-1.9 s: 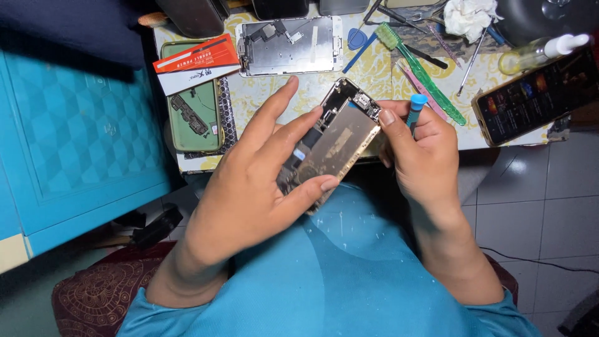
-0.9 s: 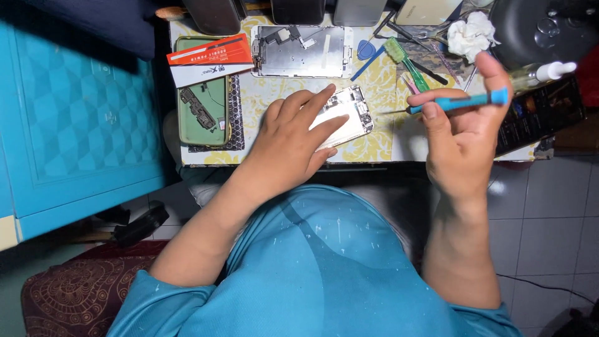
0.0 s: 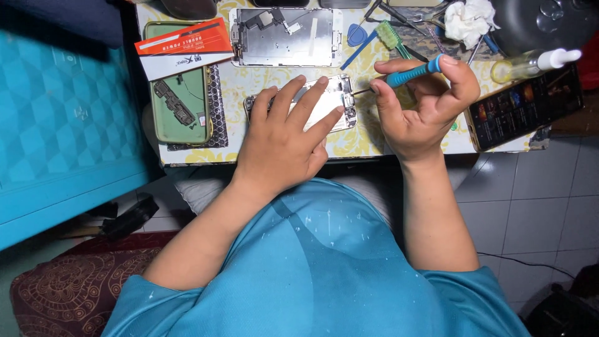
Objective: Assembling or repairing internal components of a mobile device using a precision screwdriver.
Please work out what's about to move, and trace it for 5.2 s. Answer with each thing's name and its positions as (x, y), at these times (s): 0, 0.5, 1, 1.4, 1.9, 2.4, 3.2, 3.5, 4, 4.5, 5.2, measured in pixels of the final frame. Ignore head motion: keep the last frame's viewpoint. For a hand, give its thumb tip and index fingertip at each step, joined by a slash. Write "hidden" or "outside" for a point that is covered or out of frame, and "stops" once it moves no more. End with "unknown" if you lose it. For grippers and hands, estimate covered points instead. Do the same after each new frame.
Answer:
blue precision screwdriver: (401, 78) (396, 78) (382, 78) (380, 83) (388, 77) (393, 68) (398, 64) (396, 66) (396, 65) (386, 77) (389, 78)
left hand: (317, 140)/(340, 111) (319, 141)/(340, 110) (317, 141)/(339, 111) (320, 140)/(340, 110) (317, 141)/(340, 111) (318, 140)/(339, 111) (326, 127)/(336, 105) (331, 122)/(334, 105) (338, 116)/(336, 97) (344, 114)/(339, 92) (346, 114)/(338, 95)
right hand: (379, 81)/(434, 68) (374, 82)/(428, 68) (389, 85)/(410, 67) (375, 84)/(402, 72) (392, 77)/(421, 61) (395, 75)/(434, 38) (388, 69)/(440, 39) (388, 69)/(440, 40) (388, 68)/(438, 42) (383, 87)/(421, 61) (392, 86)/(425, 63)

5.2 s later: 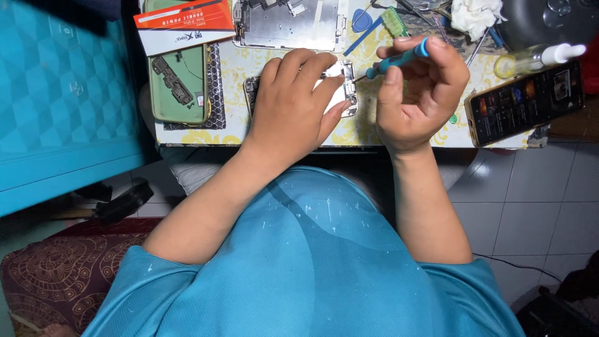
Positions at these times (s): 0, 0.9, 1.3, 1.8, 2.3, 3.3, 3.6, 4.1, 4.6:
blue precision screwdriver: (392, 63) (404, 62) (414, 65) (416, 65) (408, 68) (412, 66) (413, 58) (443, 59) (419, 79)
left hand: (347, 101)/(339, 80) (344, 92)/(339, 76) (323, 75)/(315, 71) (283, 25)/(288, 19) (258, 42)/(270, 27) (277, 46)/(277, 29) (274, 23)/(275, 26) (338, 60)/(323, 61) (331, 69)/(325, 70)
right hand: (395, 71)/(430, 48) (409, 69)/(454, 45) (421, 72)/(470, 51) (418, 72)/(469, 55) (411, 71)/(451, 60) (419, 68)/(457, 56) (414, 59)/(447, 43) (413, 56)/(537, 57) (383, 76)/(501, 89)

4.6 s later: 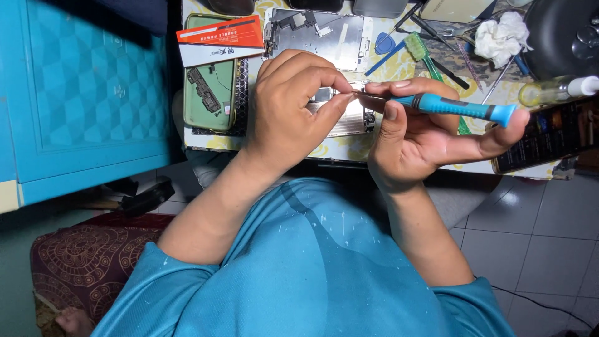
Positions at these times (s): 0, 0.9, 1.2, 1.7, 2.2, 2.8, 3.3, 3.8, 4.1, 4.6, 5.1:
blue precision screwdriver: (432, 103) (433, 102) (451, 90) (413, 92) (406, 91) (401, 92) (392, 84) (402, 90) (393, 95) (387, 98) (388, 92)
left hand: (348, 89)/(342, 89) (352, 93)/(346, 89) (358, 115)/(342, 88) (337, 124)/(330, 100) (336, 125)/(327, 100) stops
right hand: (399, 98)/(512, 118) (398, 96)/(509, 113) (422, 88)/(531, 91) (400, 97)/(452, 86) (394, 97)/(436, 84) (389, 99)/(429, 86) (391, 92)/(424, 68) (405, 97)/(437, 76) (403, 87)/(452, 85) (388, 94)/(449, 83) (391, 100)/(419, 81)

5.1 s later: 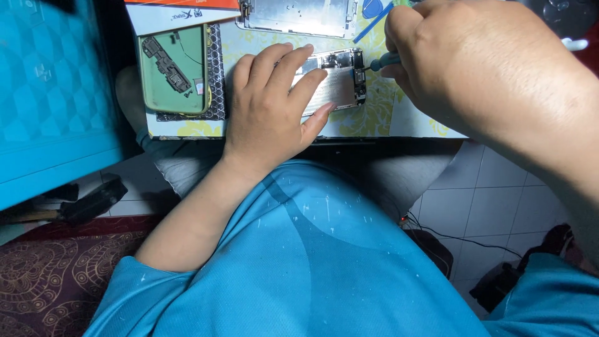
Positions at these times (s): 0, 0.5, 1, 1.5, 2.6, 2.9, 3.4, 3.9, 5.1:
blue precision screwdriver: (387, 60) (420, 52) (458, 64) (459, 36) (448, 82) (447, 82) (448, 82) (419, 74) (409, 73)
left hand: (332, 104)/(320, 73) (295, 38)/(298, 11) (291, 37)/(309, 8) (334, 31)/(325, 27) (367, 72)/(353, 73) (366, 72)/(356, 73) (350, 105)/(335, 74) (329, 104)/(322, 77) (331, 104)/(321, 77)
right hand: (390, 68)/(420, 45) (418, 71)/(432, 40) (473, 65)/(466, 50) (445, 41)/outside (416, 77)/(540, 87) (414, 76)/(536, 87) (422, 83)/(521, 73) (403, 79)/(468, 68) (416, 77)/(455, 63)

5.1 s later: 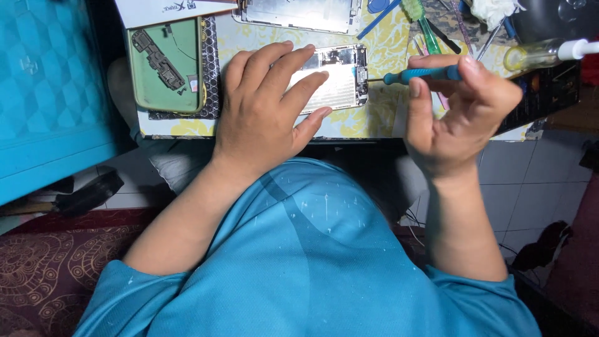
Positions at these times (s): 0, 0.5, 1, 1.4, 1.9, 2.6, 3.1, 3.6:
blue precision screwdriver: (416, 75) (405, 77) (400, 68) (374, 81) (400, 74) (393, 73) (400, 76) (421, 83)
left hand: (331, 104)/(321, 76) (329, 107)/(320, 74) (327, 108)/(317, 74) (328, 108)/(317, 74) (329, 109)/(316, 75) (328, 107)/(316, 73) (326, 112)/(320, 72) (329, 109)/(337, 71)
right hand: (423, 79)/(467, 67) (408, 91)/(435, 69) (403, 89)/(431, 54) (388, 75)/(439, 67) (393, 76)/(438, 54) (393, 84)/(425, 52) (404, 84)/(432, 68) (419, 96)/(432, 80)

